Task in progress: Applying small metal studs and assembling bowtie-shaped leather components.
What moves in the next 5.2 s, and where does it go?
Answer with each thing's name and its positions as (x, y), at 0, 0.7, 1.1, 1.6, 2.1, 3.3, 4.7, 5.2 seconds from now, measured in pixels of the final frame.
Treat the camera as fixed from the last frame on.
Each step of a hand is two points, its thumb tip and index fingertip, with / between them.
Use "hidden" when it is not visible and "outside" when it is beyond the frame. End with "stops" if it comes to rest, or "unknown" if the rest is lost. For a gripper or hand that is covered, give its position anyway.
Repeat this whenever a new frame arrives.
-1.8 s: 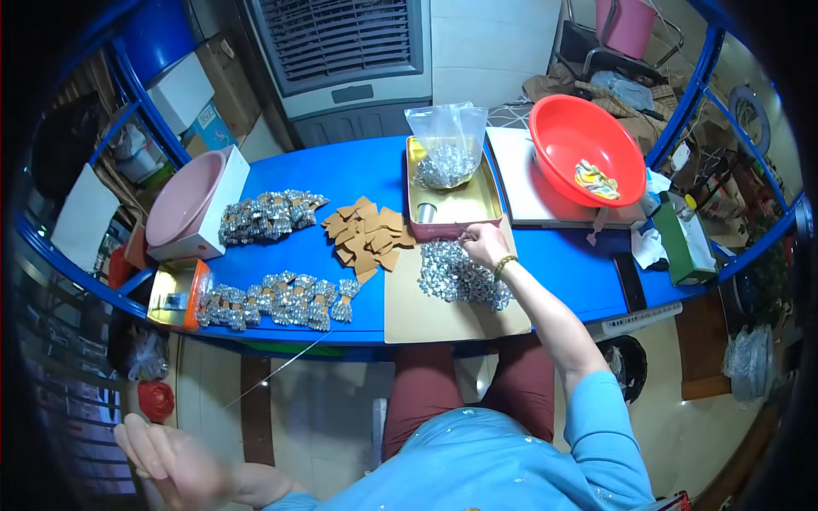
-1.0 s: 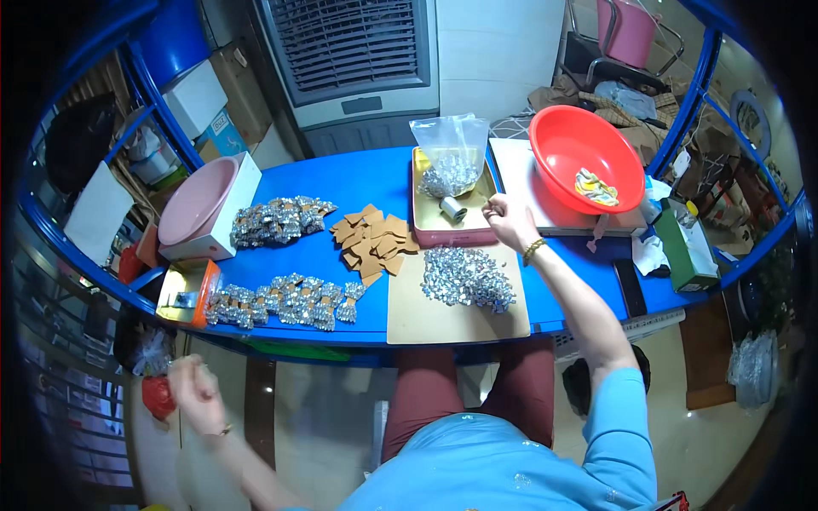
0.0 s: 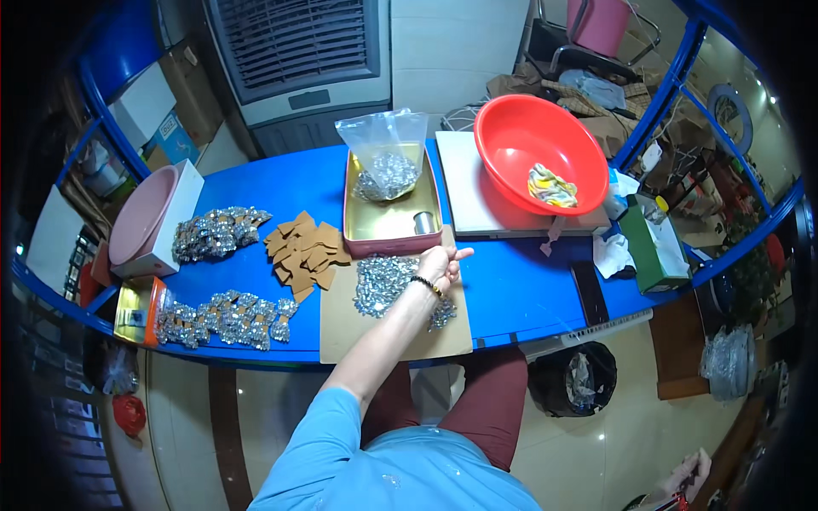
thin clear thread with needle: hidden (541, 359) (515, 385) (423, 335) (397, 374) (412, 378) (410, 390) (415, 395)
small metal thread snips: hidden hidden hidden hidden (399, 391) (426, 388) (431, 390) (434, 394)
left hand: (453, 248)/(456, 249) (463, 261)/(468, 269) (456, 290)/(459, 293) (423, 367)/(426, 367) (390, 398)/(393, 399) (406, 381)/(406, 385) (405, 388)/(406, 392) (409, 395)/(410, 397)
right hand: (695, 456)/(701, 445) (645, 485)/(648, 487) (591, 496)/(589, 501) (584, 435)/(580, 433) (406, 388)/(412, 403) (414, 388)/(418, 391) (418, 393)/(417, 390) (424, 395)/(424, 394)

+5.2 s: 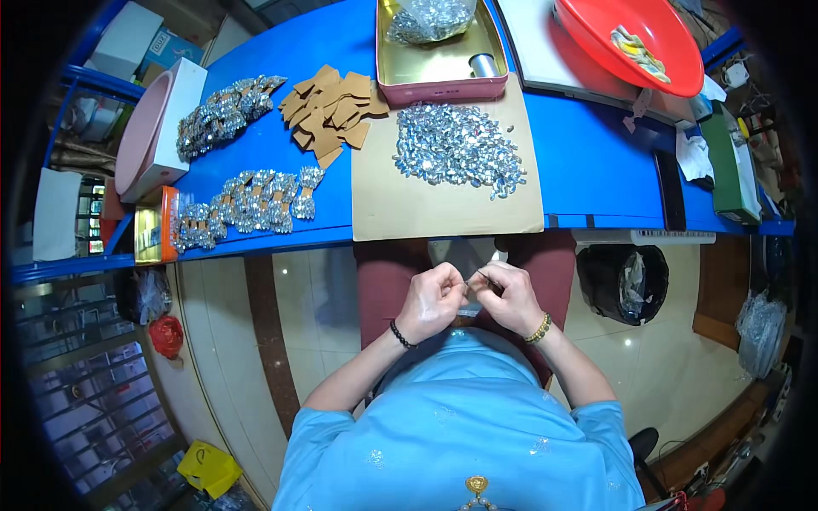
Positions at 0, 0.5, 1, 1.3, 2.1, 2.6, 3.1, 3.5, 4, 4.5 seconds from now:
small metal thread snips: (489, 284) (496, 273) (514, 268) (522, 273) (515, 292) (511, 302) (501, 321) (520, 303) (506, 286) hidden
left hand: (459, 283)/(460, 286) (460, 282)/(460, 284) (437, 264)/(437, 267) (432, 269)/(434, 270) (408, 289)/(406, 291) (461, 279)/(472, 277) (447, 269)/(458, 269) (447, 276)/(455, 278) (471, 298)/(473, 302) (463, 290)/(466, 290)
right hand: (478, 285)/(477, 283) (475, 286)/(478, 287) (492, 281)/(489, 290) (499, 280)/(496, 289) (527, 284)/(529, 294) (490, 301)/(493, 310) (481, 322)/(489, 329) (506, 302)/(509, 294) (490, 286)/(495, 286) (490, 292)/(492, 298)

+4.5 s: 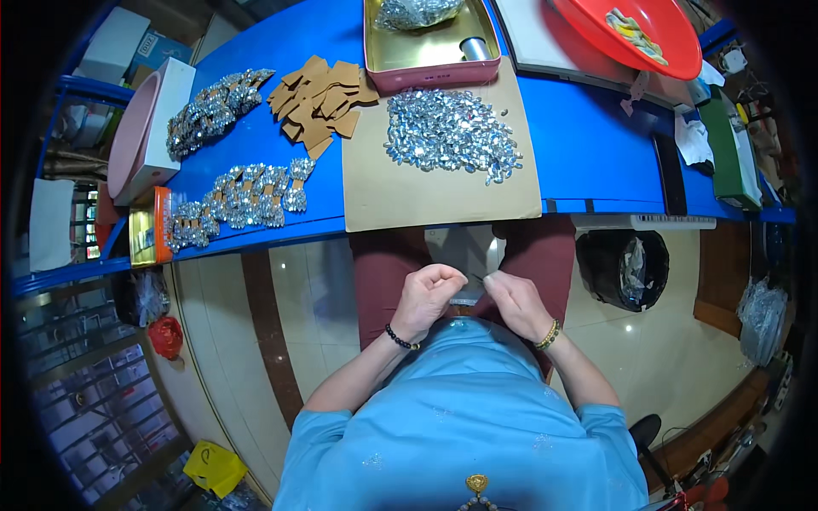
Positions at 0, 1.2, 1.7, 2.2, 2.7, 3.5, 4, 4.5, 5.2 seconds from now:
thin clear thread with needle: hidden hidden hidden (384, 381) (401, 355) (455, 264) hidden hidden hidden
left hand: (461, 278)/(464, 279) (462, 289)/(462, 291) (362, 278)/(365, 277) (192, 380)/(197, 389) (198, 361)/(203, 370) (278, 208)/(282, 214) (312, 123)/(299, 133) (306, 127)/(302, 134) (421, 239)/(422, 231)
right hand: (489, 280)/(490, 286) (560, 163)/(570, 153) (431, 332)/(413, 323) (569, 337)/(563, 342) (611, 305)/(608, 313) (654, 302)/(650, 312) (612, 296)/(611, 298) (563, 281)/(561, 285) (459, 248)/(459, 231)

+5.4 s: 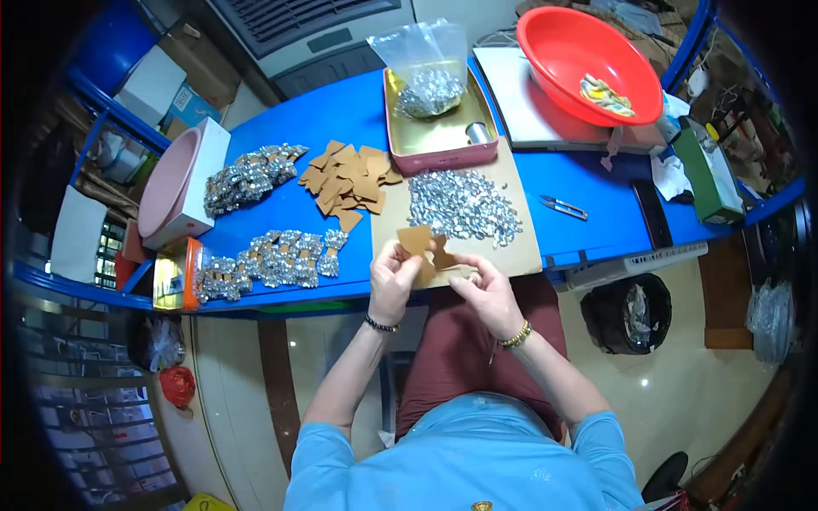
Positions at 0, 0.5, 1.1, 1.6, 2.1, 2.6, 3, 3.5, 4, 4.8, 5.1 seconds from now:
thin clear thread with needle: hidden hidden hidden hidden hidden hidden hidden hidden (491, 359) (418, 365) hidden
tan bowtie-shaped leather piece: (417, 252) (357, 260) (368, 335) (416, 349) (497, 353) (517, 351) (484, 355) (485, 356) (477, 362) (290, 376) (445, 372)
tan bowtie-shaped leather piece: (446, 257) (424, 242) (375, 222) (346, 209) hidden hidden hidden hidden hidden hidden hidden
left hand: (415, 260)/(419, 247) (362, 264)/(361, 255) (368, 328)/(371, 323) (419, 348)/(421, 337) (501, 358)/(500, 346) (526, 349)/(527, 343) (492, 352)/(494, 347) (493, 355)/(494, 348) (477, 361)/(480, 356) (279, 347)/(281, 344) (442, 352)/(446, 347)
right hand: (453, 281)/(453, 262) (436, 259)/(443, 237) (391, 229)/(404, 220) (447, 346)/(449, 346) (520, 351)/(517, 345) (542, 358)/(539, 350) (509, 360)/(506, 352) (511, 361)/(506, 352) (497, 351)/(493, 356) (651, 338)/(649, 349) (610, 339)/(607, 340)

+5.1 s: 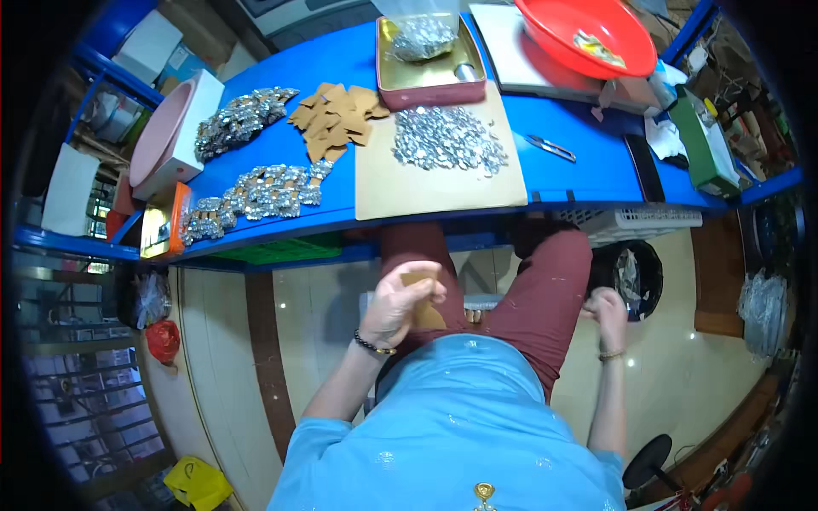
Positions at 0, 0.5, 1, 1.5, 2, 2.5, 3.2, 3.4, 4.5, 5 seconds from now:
thin clear thread with needle: hidden hidden hidden hidden (455, 263) (422, 245) (389, 251) (406, 232) hidden hidden
tan bowtie-shaped leather piece: (423, 299) (453, 313) (461, 342) (441, 309) (259, 241) (276, 230) (237, 264) (253, 241) (344, 191) (356, 183)
left hand: (421, 276)/(426, 272) (464, 300)/(471, 298) (472, 326)/(478, 324) (455, 306)/(457, 299) (263, 228)/(262, 224) (282, 220)/(282, 218) (231, 254)/(232, 253) (245, 231)/(244, 230) (347, 181)/(349, 180) (357, 179)/(361, 179)
right hand: (600, 290)/(597, 293) (482, 303)/(480, 303) (488, 329)/(484, 329) (556, 333)/(556, 321) (668, 316)/(665, 312) (671, 304)/(668, 297) (656, 241)/(649, 232) (664, 254)/(657, 249) (663, 329)/(660, 320) (668, 339)/(667, 344)

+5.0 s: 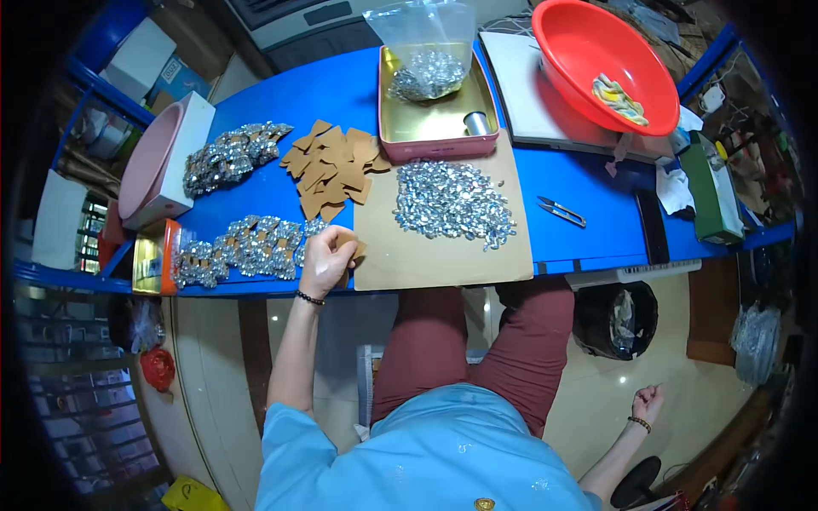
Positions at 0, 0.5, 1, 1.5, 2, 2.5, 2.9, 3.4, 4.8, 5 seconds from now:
thin clear thread with needle: hidden (461, 300) (396, 264) (414, 257) (414, 260) (411, 260) (408, 253) (401, 252) (414, 253) (414, 253)
tan bowtie-shaped leather piece: (351, 249) (358, 239) (361, 231) stops
small silver stud: hidden hidden hidden (494, 275) (491, 273) (497, 288) (502, 297) (497, 297) hidden hidden
left hand: (353, 243)/(357, 242) (354, 234)/(352, 224) (480, 249)/(479, 246) (489, 268)/(486, 269) (482, 271)/(482, 271) (493, 288)/(492, 287) (477, 255)/(476, 250) (466, 233)/(464, 232) (481, 266)/(474, 250) (482, 265)/(471, 249)
right hand: (659, 385)/(658, 389) (641, 398)/(638, 399) (586, 323)/(586, 329) (507, 281)/(504, 273) (505, 287)/(501, 274) (498, 295)/(496, 294) (516, 273)/(512, 277) (501, 274)/(502, 276) stops

